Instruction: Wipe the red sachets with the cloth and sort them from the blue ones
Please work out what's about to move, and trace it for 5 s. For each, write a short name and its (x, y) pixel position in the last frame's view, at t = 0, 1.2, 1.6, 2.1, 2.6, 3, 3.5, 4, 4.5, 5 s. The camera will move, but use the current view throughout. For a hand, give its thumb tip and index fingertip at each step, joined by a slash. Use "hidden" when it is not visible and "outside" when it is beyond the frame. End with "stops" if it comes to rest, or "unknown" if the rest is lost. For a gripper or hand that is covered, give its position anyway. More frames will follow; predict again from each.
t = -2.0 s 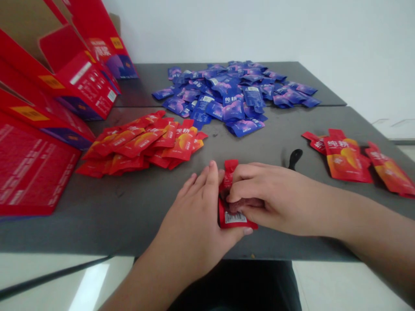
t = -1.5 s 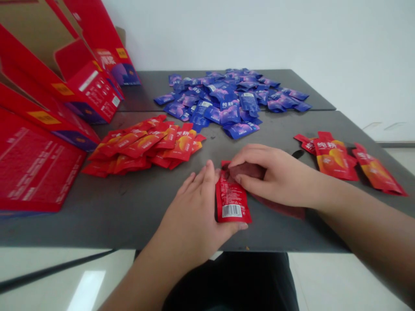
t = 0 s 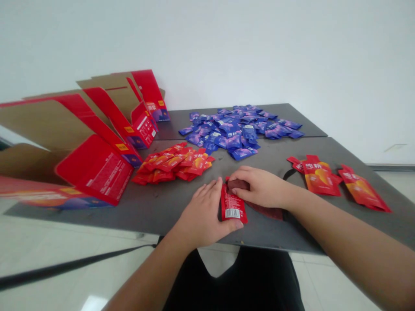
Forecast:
reddish-brown cloth: (256, 199) (258, 206) (265, 213) (263, 220) (260, 199) (257, 191) (261, 184) (259, 186) stops
red sachet: (233, 203) (233, 203) (227, 196) (226, 193) (230, 191) (232, 188) (207, 177) (157, 152) (153, 149) (153, 149)
left hand: (240, 225)/(223, 182) (238, 221)/(217, 178) (234, 217)/(213, 172) (231, 218)/(217, 174) (237, 217)/(229, 187) (256, 210)/(237, 183) (200, 178)/(203, 167) (175, 158)/(171, 152) (210, 153)/(195, 144) (199, 159)/(185, 150)
right hand: (235, 190)/(230, 185) (232, 192)/(231, 190) (237, 209)/(231, 201) (236, 217)/(233, 214) (237, 177)/(237, 177) (239, 168)/(239, 167) (245, 159)/(247, 158) (242, 163)/(244, 162) (241, 165)/(241, 164) (240, 167)/(240, 165)

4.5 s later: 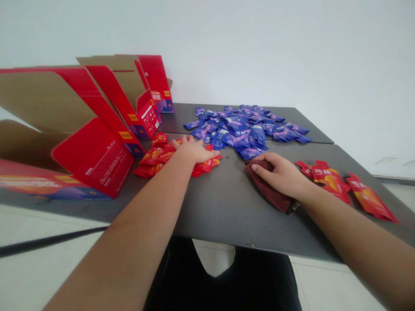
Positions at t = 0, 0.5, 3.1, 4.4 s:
red sachet: (370, 199) (370, 199) (370, 199) (381, 196)
left hand: (219, 150)/(202, 139) (206, 156)/(191, 144) unknown
right hand: (253, 165)/(252, 164) (252, 167)/(251, 165) (252, 174)/(250, 162) (390, 204)/(382, 199)

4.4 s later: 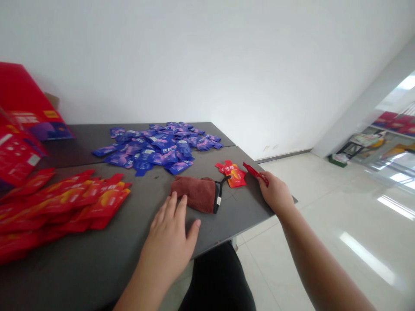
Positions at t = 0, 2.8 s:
reddish-brown cloth: (196, 194) (202, 172)
red sachet: (255, 174) (141, 227)
left hand: (194, 219)/(185, 197) (187, 271)/(195, 247)
right hand: (259, 177)/(258, 174) (173, 193)/(172, 178)

